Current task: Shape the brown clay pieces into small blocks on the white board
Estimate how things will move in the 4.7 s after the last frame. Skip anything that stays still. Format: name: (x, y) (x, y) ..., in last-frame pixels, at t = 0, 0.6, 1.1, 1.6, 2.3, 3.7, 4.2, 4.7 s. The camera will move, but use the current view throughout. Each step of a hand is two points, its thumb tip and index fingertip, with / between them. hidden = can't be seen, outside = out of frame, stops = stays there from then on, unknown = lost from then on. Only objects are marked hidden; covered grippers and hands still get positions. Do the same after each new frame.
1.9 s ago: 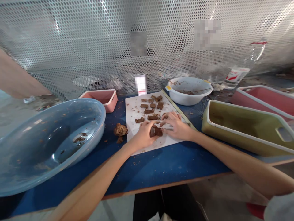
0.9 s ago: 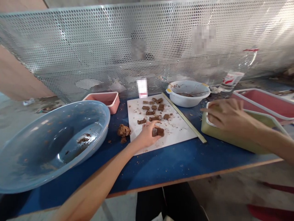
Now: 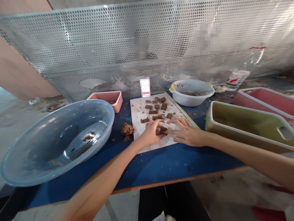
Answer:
left hand: (165, 135)/(165, 122) (164, 135)/(164, 122) (164, 135)/(165, 122) (163, 135)/(165, 122) (164, 136)/(162, 120) (162, 127)/(162, 123) stops
right hand: (174, 139)/(164, 133) (170, 140)/(162, 133) (170, 138)/(162, 132) (171, 138)/(163, 134) (172, 123)/(168, 122) (169, 128)/(167, 125) (166, 127)/(166, 127) (166, 127)/(166, 125)

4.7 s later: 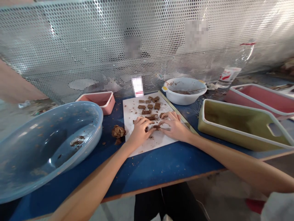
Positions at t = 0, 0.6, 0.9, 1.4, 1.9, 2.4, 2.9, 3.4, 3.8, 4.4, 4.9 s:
small grey-brown clay lump: (147, 130) hidden hidden hidden (152, 132) stops
left hand: (154, 126)/(155, 124) (145, 125)/(151, 123) (146, 125)/(151, 123) (146, 126)/(152, 124) (149, 128)/(157, 127) (149, 128)/(156, 130) (148, 129)/(156, 129) (148, 129)/(156, 130) (149, 129)/(157, 129) (149, 129)/(158, 124) (151, 133)/(158, 119)
right hand: (159, 128)/(159, 126) (159, 130)/(159, 129) (159, 131)/(159, 130) (160, 134)/(160, 133) (162, 136)/(155, 132) (161, 135)/(155, 134) (161, 136)/(155, 134) (161, 136)/(154, 131) (162, 135)/(154, 131) (155, 130)/(151, 118) (156, 129)/(152, 117)

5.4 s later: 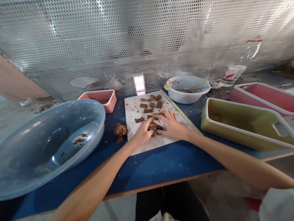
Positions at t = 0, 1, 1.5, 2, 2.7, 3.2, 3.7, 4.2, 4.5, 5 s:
left hand: (153, 131)/(160, 119) (152, 132)/(158, 118) (152, 133)/(158, 118) (151, 133)/(158, 118) (152, 132)/(157, 118) (152, 133)/(158, 117) (153, 129)/(158, 117) (149, 125)/(154, 118) stops
right hand: (157, 130)/(153, 117) (159, 123)/(159, 111) (156, 123)/(157, 112) (157, 124)/(157, 113) (160, 124)/(158, 113) (160, 124)/(157, 113) (160, 134)/(156, 116) (159, 134)/(155, 117) (159, 133)/(155, 117) (158, 128)/(155, 116)

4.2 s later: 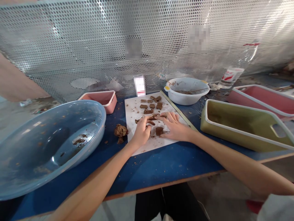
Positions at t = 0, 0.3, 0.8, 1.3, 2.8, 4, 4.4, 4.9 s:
left hand: (149, 126)/(154, 119) (149, 126)/(154, 120) (149, 126)/(153, 121) (157, 129)/(157, 127) (155, 135)/(153, 132) (153, 125)/(155, 120) (143, 120)/(148, 115) (142, 128)/(141, 128)
right hand: (159, 135)/(155, 118) (159, 134)/(155, 118) (159, 129)/(155, 117) (162, 127)/(161, 124) (160, 128)/(159, 125) (159, 129)/(158, 124) (161, 127)/(159, 123) (161, 126)/(159, 124)

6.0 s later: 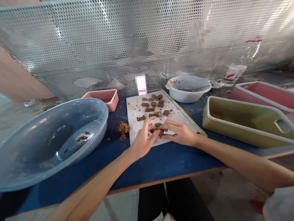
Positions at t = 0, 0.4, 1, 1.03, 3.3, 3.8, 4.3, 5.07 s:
left hand: (160, 130)/(156, 118) (166, 135)/(154, 142) (166, 132)/(160, 142) (166, 132)/(160, 142) (150, 128)/(155, 124) stops
right hand: (162, 136)/(156, 130) (163, 142)/(156, 138) (165, 139)/(158, 136) (165, 139)/(158, 136) (218, 110)/(216, 111) (217, 108)/(215, 110) (217, 106)/(212, 106) (219, 111)/(214, 110)

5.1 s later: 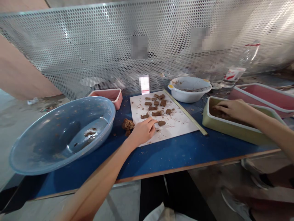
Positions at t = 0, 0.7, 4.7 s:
left hand: (154, 125)/(157, 124) (161, 112)/(172, 111) (168, 137)/(178, 127)
right hand: (218, 110)/(214, 109) (184, 131)/(177, 117) (190, 177)/(185, 124)

